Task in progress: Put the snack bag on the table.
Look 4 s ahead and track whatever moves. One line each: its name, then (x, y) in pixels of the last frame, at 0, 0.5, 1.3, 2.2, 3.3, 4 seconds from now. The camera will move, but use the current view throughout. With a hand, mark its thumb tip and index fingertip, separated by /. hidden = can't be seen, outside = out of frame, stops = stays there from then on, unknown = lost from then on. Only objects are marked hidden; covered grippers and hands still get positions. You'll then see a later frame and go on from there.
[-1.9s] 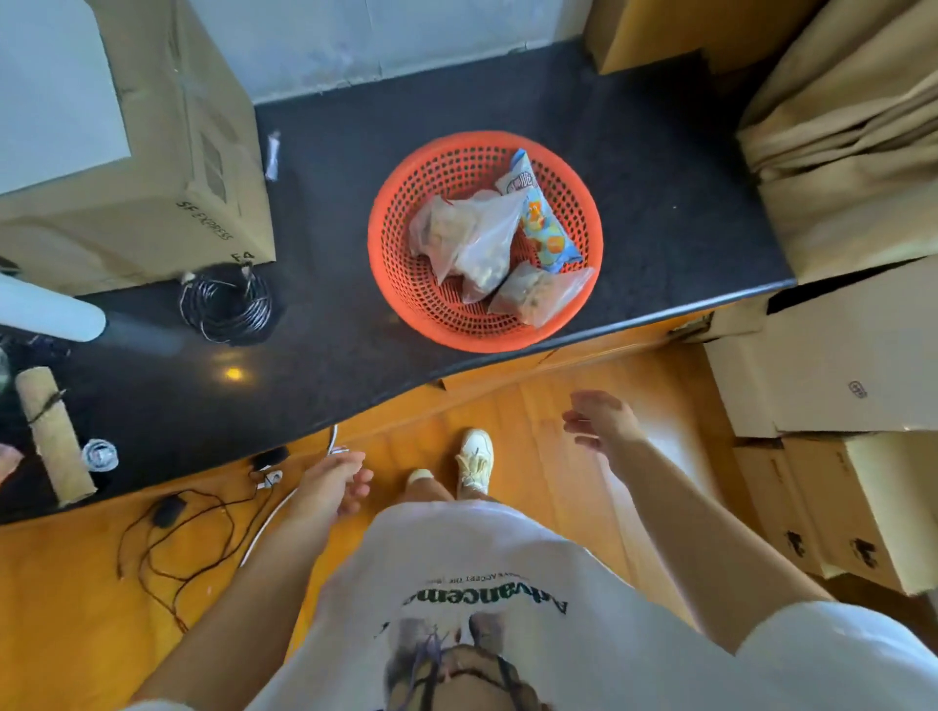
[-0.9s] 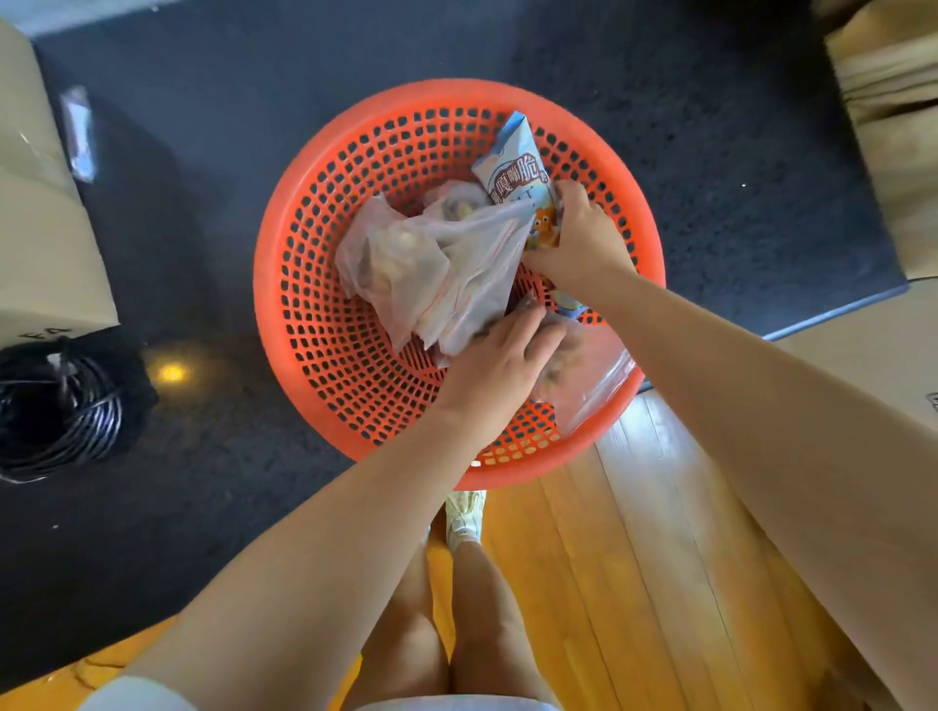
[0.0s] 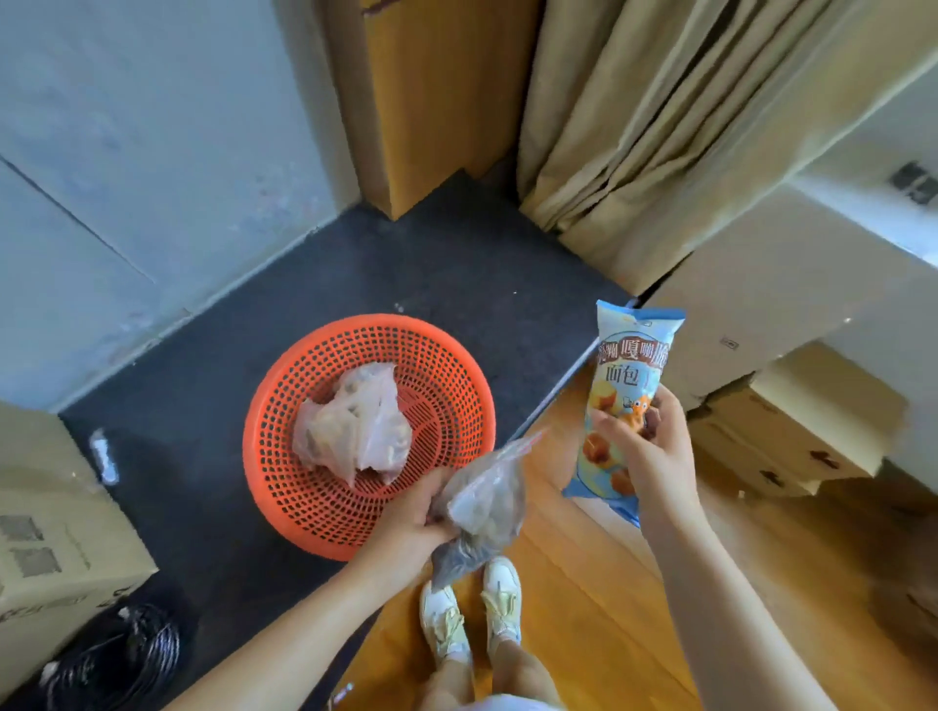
blue snack bag: (621, 410) outside hidden hidden hidden hidden
clear zip bag of nuts and seeds: (481, 509) (860, 691) hidden hidden hidden hidden
left hand: (461, 524)/(477, 487) (836, 702)/(852, 667) unknown
right hand: (593, 412)/(623, 377) outside unknown

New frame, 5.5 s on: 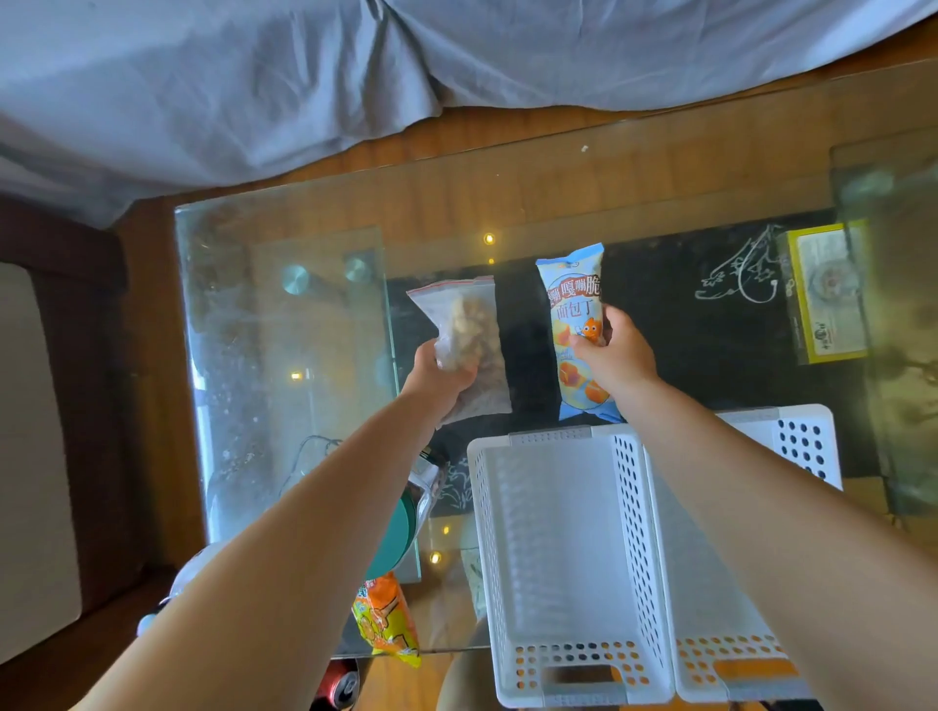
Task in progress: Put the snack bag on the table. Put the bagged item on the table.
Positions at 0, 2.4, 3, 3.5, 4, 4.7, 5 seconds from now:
left hand: (474, 360)/(444, 344) outside outside outside outside outside outside
right hand: (572, 327)/(591, 309) outside outside outside outside outside outside

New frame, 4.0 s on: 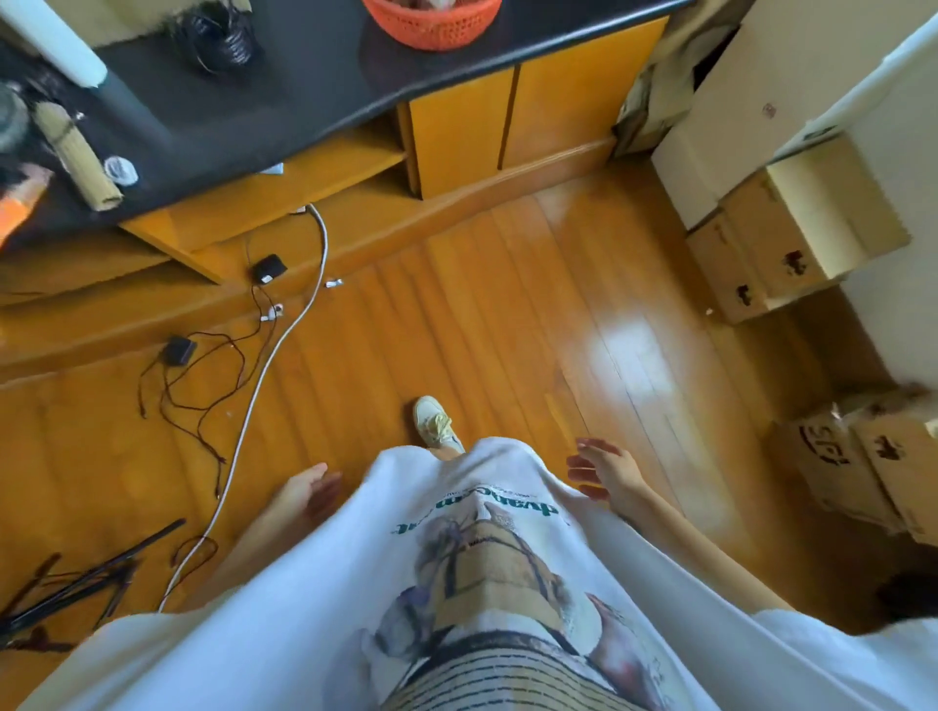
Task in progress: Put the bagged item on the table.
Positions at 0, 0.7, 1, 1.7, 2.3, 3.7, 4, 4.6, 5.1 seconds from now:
clear zip bag of nuts and seeds: hidden outside outside outside outside (733, 29) (692, 391) outside outside
clear zip bag of nuts and seeds: hidden outside outside outside outside (779, 117) (592, 670) outside outside
left hand: (328, 464)/(332, 466) (333, 179)/(343, 188) (295, 101)/(305, 107) outside outside (678, 19)/(776, 38) (601, 392)/(735, 415) outside outside
right hand: (577, 448)/(571, 444) (553, 217)/(550, 226) (499, 54)/(495, 58) outside outside (707, 173)/(762, 214) (558, 606)/(589, 645) outside outside

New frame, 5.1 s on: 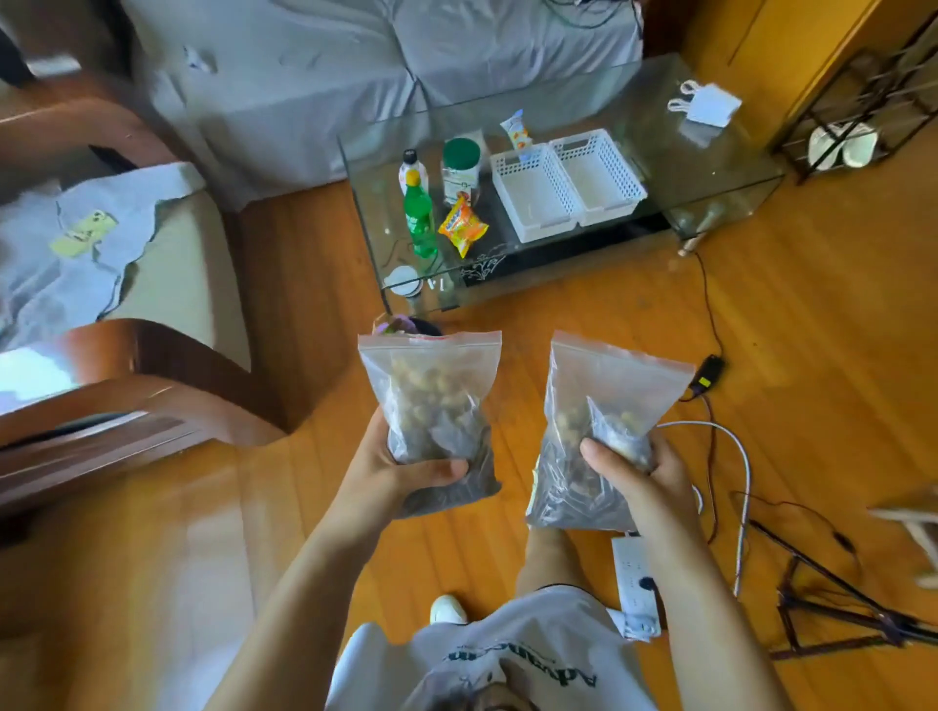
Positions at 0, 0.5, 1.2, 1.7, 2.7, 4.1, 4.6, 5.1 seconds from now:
clear zip bag of nuts and seeds: (434, 421) (580, 147) (602, 10) (577, 25) (555, 121) stops
clear zip bag of nuts and seeds: (604, 434) (709, 145) outside (641, 28) (596, 118) (598, 111) (598, 111) hidden
left hand: (462, 474)/(448, 405) (614, 176)/(587, 139) (627, 26)/(602, 15) (601, 27)/(575, 34) (564, 122)/(549, 127) (558, 103)/(547, 104) (517, 95)/(510, 99) (480, 315)/(470, 325)
right hand: (583, 447)/(597, 418) (686, 162)/(699, 139) (673, 11)/outside (629, 36)/(636, 31) (589, 117)/(597, 120) (604, 97)/(607, 94) (569, 97)/(560, 105) (497, 189)/(488, 198)

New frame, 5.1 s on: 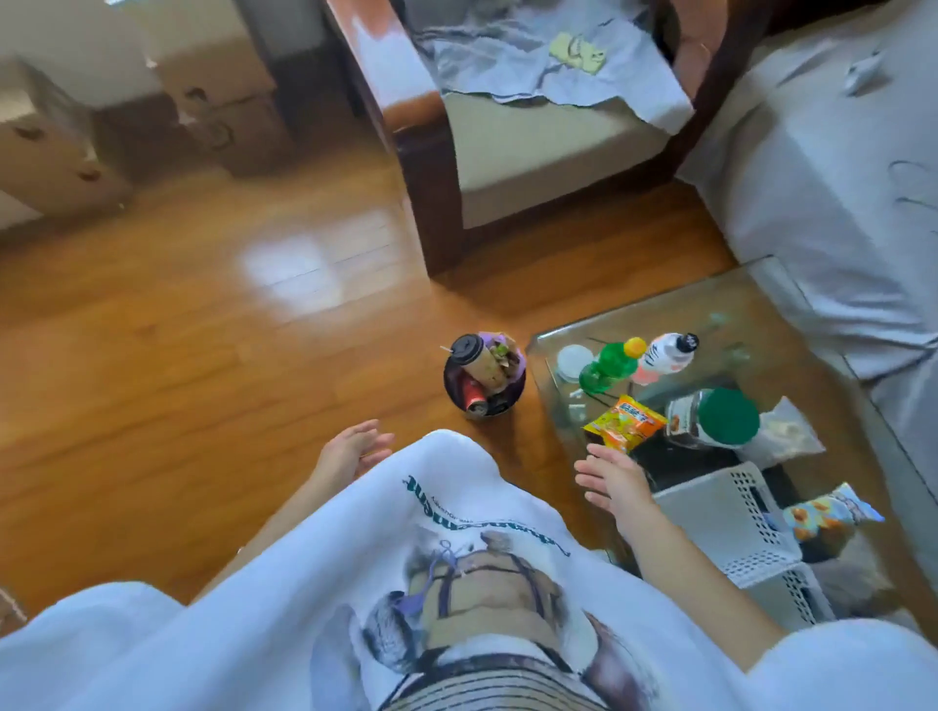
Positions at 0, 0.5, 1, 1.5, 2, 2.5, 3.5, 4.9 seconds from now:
left hand: (372, 436)/(379, 427) (218, 456)/(232, 450) (35, 485)/(51, 479) outside outside outside outside outside
right hand: (588, 458)/(585, 447) (444, 401)/(445, 398) (238, 314)/(245, 316) outside outside outside outside outside

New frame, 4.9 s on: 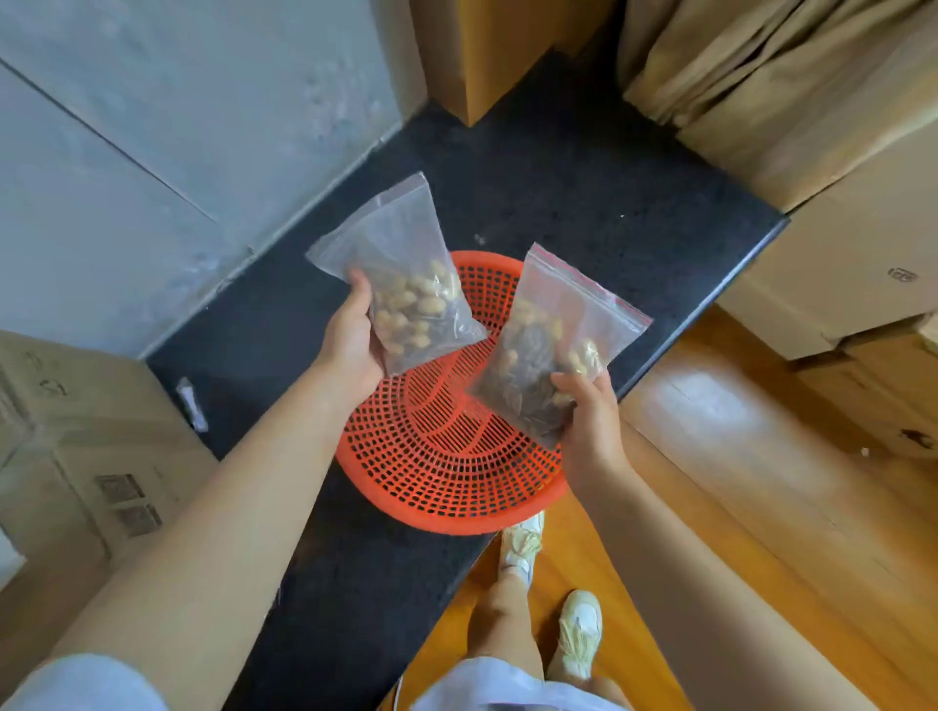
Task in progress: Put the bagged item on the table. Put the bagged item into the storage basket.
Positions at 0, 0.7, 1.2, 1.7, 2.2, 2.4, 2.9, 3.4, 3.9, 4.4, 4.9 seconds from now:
clear zip bag of nuts and seeds: (554, 349) hidden hidden hidden hidden hidden hidden hidden hidden hidden outside

